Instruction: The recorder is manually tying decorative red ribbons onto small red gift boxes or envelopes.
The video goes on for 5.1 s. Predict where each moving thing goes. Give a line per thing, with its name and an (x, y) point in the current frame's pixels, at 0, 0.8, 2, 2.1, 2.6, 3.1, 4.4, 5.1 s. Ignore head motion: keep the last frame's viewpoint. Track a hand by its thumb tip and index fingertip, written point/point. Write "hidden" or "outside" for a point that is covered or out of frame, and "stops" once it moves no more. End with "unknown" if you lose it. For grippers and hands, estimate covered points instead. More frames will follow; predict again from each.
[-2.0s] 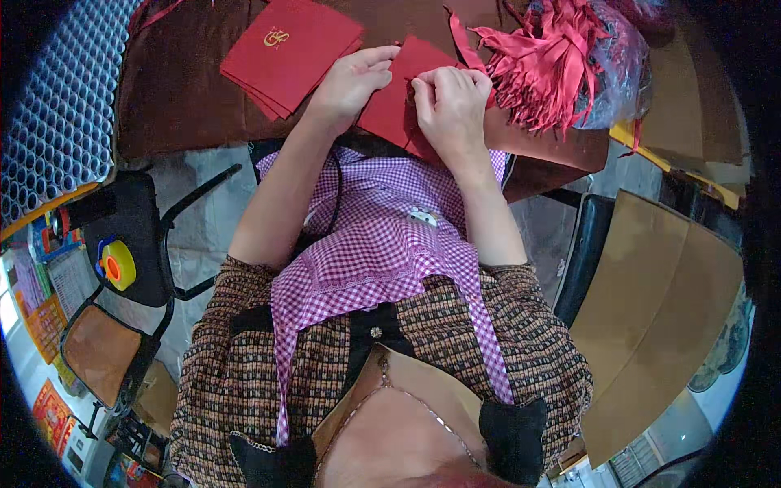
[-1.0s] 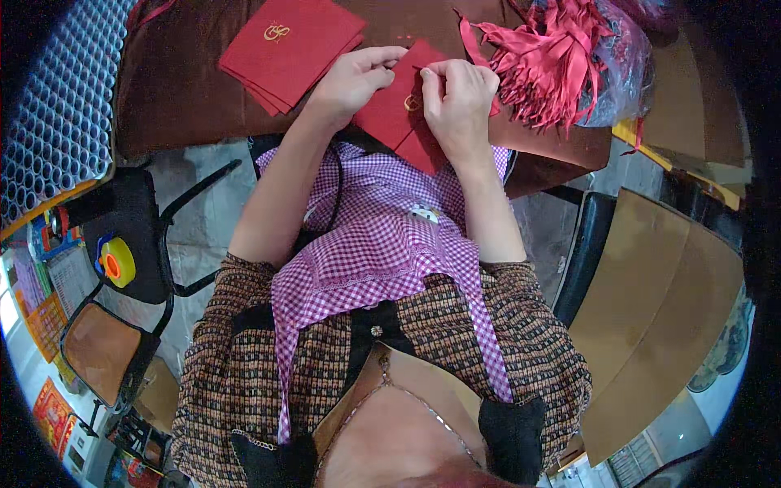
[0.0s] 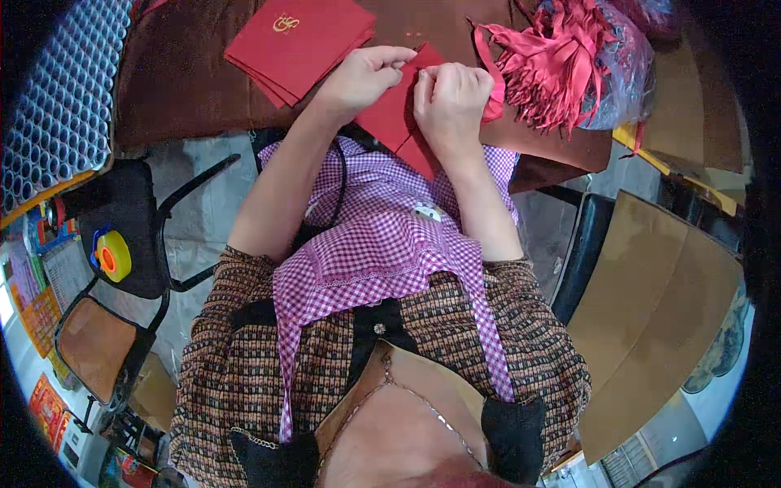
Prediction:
red paper gift bag with gold logo: (417, 110) (418, 109) (424, 146) (425, 146) (429, 144) (430, 148) (432, 88) (439, 94)
red satin ribbon: (493, 81) (496, 87) (454, 139) (455, 141) (457, 139) (451, 145) (454, 90) (490, 84)
left hand: (400, 75)/(411, 56) (403, 73)/(412, 55) (412, 111)/(426, 106) (421, 116)/(431, 107) (425, 116)/(427, 110) (424, 101)/(422, 96) (384, 70)/(377, 63) (386, 79)/(387, 65)
right hand: (424, 73)/(433, 75) (426, 72)/(435, 74) (451, 99)/(449, 93) (449, 105)/(446, 97) (452, 112)/(448, 99) (459, 119)/(458, 106) (497, 108)/(486, 98) (537, 121)/(533, 100)

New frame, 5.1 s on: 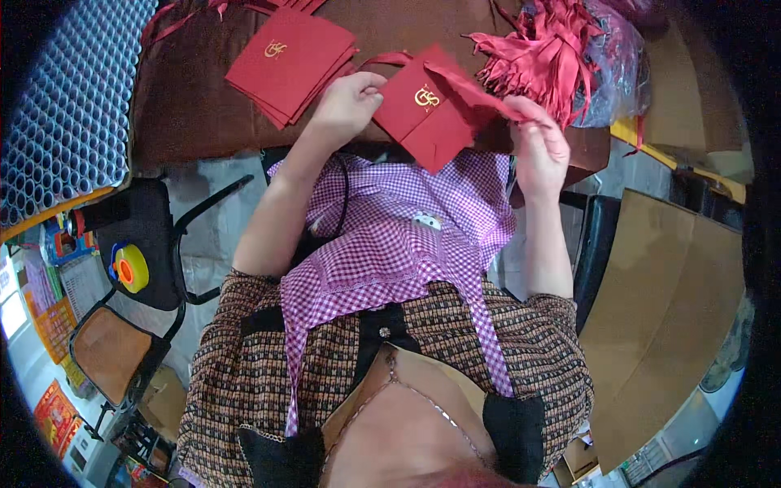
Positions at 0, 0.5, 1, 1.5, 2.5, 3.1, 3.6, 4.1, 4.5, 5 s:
red paper gift bag with gold logo: (432, 107) (435, 115) (434, 99) (433, 96) (437, 93) (437, 97) (445, 98) (441, 134) (432, 159) (427, 166)
red satin ribbon: (476, 93) (466, 100) (455, 74) (454, 70) (446, 68) (451, 70) (452, 73) (421, 129) (442, 174) (433, 178)
left hand: (380, 96)/(381, 84) (385, 99)/(386, 89) (386, 94)/(387, 75) (390, 92)/(390, 74) (394, 97)/(400, 85) (395, 98)/(396, 83) (400, 100)/(404, 87) (409, 114)/(419, 107) (418, 129)/(430, 128) (411, 139)/(424, 126)
right hand: (525, 124)/(520, 104) (502, 109)/(502, 92) (413, 104)/(421, 101) (413, 103)/(421, 100) (411, 102)/(424, 109) (418, 103)/(429, 108) (413, 106)/(424, 109) (440, 97)/(432, 90) (434, 137)/(424, 131) (429, 138)/(426, 137)

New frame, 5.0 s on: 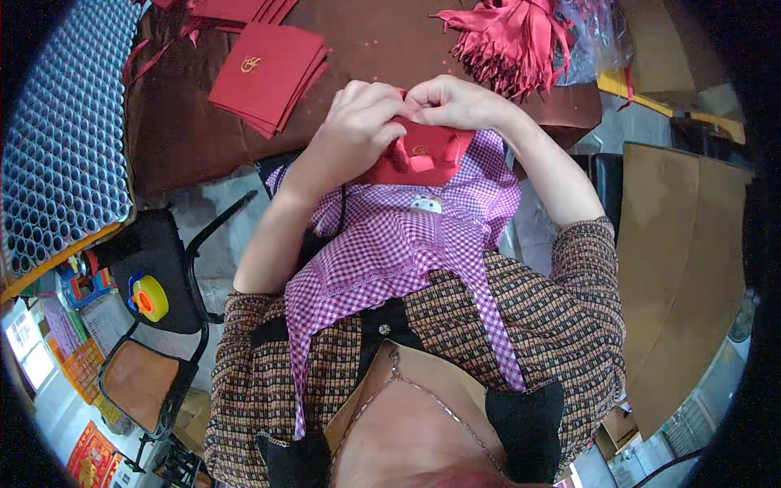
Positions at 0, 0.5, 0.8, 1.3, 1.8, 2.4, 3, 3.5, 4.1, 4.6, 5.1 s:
red paper gift bag with gold logo: (417, 149) (422, 150) (422, 151) (420, 155) (429, 153) (424, 135) (419, 84) (388, 93) (407, 88) stops
red satin ribbon: (425, 160) (429, 160) (429, 161) (430, 162) (439, 83) (421, 82) hidden hidden (352, 120) stops
left hand: (396, 125)/(405, 110) (404, 146)/(405, 127) (402, 143)/(400, 128) (397, 133)/(399, 120) (389, 133)/(394, 121) (374, 113)/(374, 98) (331, 73)/(332, 46) (344, 72)/(337, 67) (373, 63)/(367, 54) stops
right hand: (414, 122)/(413, 122) (415, 129)/(413, 128) (415, 131)/(402, 128) (416, 118)/(413, 122) (472, 32)/(464, 36) (481, 29)/(468, 22) (455, 122)/(444, 95) (559, 88)/(560, 75) outside (520, 27)/(512, 19) outside

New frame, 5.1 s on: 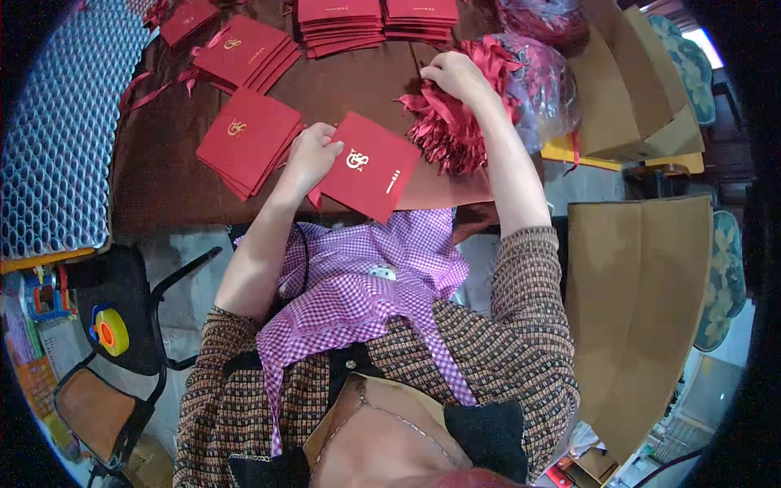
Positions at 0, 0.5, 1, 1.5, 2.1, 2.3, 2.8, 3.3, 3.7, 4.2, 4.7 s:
red paper gift bag with gold logo: (366, 167) (369, 169) (364, 170) (361, 173) (354, 183) (357, 179) (369, 183) (370, 176) (370, 185) (376, 197) (365, 179)
red satin ribbon: (315, 196) (317, 197) (319, 193) (318, 196) (318, 202) (319, 202) (329, 199) (338, 197) (337, 204) (336, 171) (337, 135)
red satin ribbon: (425, 81) (412, 79) (370, 125) (360, 128) (407, 150) (410, 148) (388, 141) (367, 134) (370, 144) (389, 159) (347, 125)
left hand: (340, 144)/(332, 133) (341, 147)/(340, 134) (340, 142)/(339, 131) (342, 144)/(340, 129) (341, 147)/(342, 132) (342, 146)/(344, 130) (353, 136)/(356, 126) (342, 140)/(356, 128) (346, 149)/(356, 140) (361, 156)/(367, 152) (294, 113)/(297, 111)
right hand: (424, 74)/(432, 69) (394, 70)/(392, 65) (372, 131)/(367, 120) (364, 129)/(363, 121) (355, 133)/(348, 127) (355, 134)/(353, 126) (353, 125)/(351, 118) (368, 123)/(359, 121) (369, 129)/(364, 123) (387, 144)/(379, 138) (397, 129)/(395, 123)

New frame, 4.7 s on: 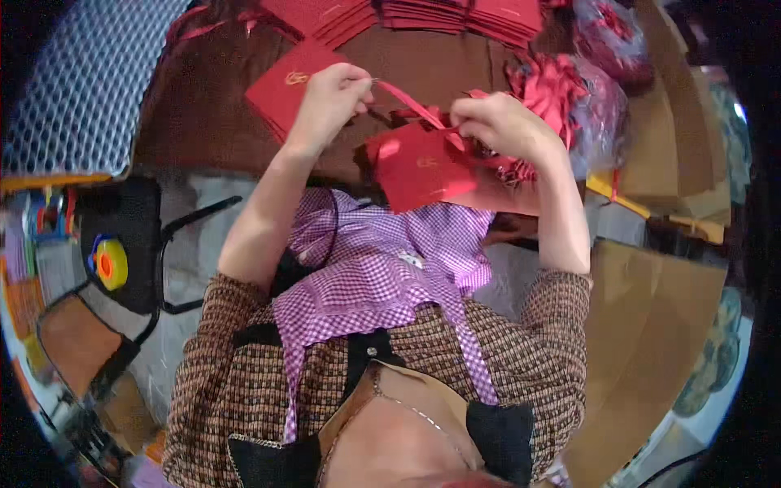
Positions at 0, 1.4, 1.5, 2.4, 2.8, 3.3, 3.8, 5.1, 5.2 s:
red satin ribbon: (405, 115) (395, 111) (388, 108) (391, 110) (398, 110) (402, 108) stops
red satin ribbon: (417, 107) (468, 144) (468, 142) (497, 144) (498, 141) (461, 131) stops
left hand: (366, 81)/(368, 81) (391, 152)/(383, 141) (385, 143)/(376, 136) (389, 145)/(378, 142) (389, 149)/(393, 141) (392, 149)/(400, 132) (393, 150)/(401, 134) (402, 155)/(406, 141) (403, 157)/(406, 145)
right hand: (466, 126)/(465, 119) (454, 121)/(451, 115) (492, 98)/(488, 83) (553, 163)/(551, 151) (560, 175)/(556, 150) (449, 169)/(446, 158) (428, 156)/(430, 148) (420, 156)/(424, 150) (420, 158)/(424, 153)

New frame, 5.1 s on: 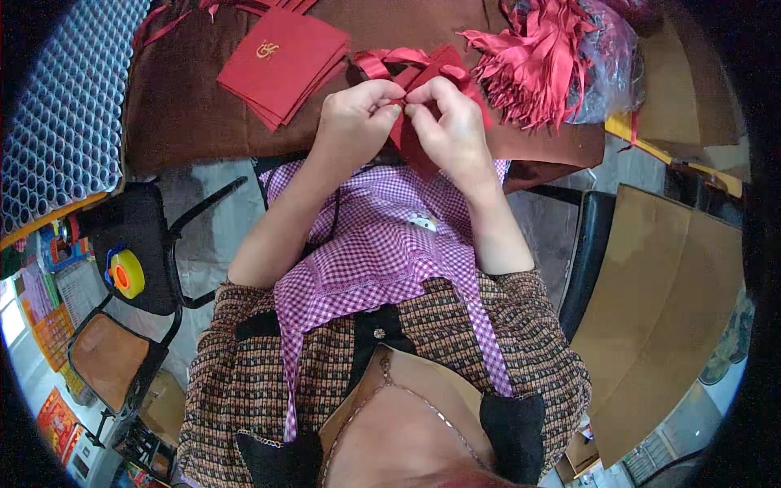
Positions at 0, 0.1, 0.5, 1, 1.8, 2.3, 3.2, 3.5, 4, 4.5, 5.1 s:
red paper gift bag with gold logo: (427, 112) (429, 112) (430, 107) (432, 91) (431, 96) (429, 100) (429, 179) (416, 174) (414, 176) (404, 148) (412, 132)
red satin ribbon: (459, 76) (459, 76) (463, 72) (464, 54) (459, 62) (457, 67) (470, 174) (448, 163) (446, 169) (439, 133) (433, 118)
left hand: (394, 107)/(396, 91) (395, 110)/(397, 95) (394, 106)/(398, 91) (391, 97)/(393, 81) (389, 100)/(389, 84) (394, 104)/(400, 89) (418, 132)/(434, 129) (410, 151)/(415, 150) (423, 142)/(425, 132) (419, 125)/(415, 104) (419, 105)/(416, 89)
right hand: (415, 105)/(418, 99) (415, 108)/(419, 101) (415, 106)/(421, 96) (431, 99)/(432, 93) (415, 98)/(418, 93) (412, 102)/(422, 97) (463, 131)/(453, 129) (438, 145)/(428, 147) (440, 133)/(436, 136) (427, 99)/(422, 104) (429, 94)/(425, 99)

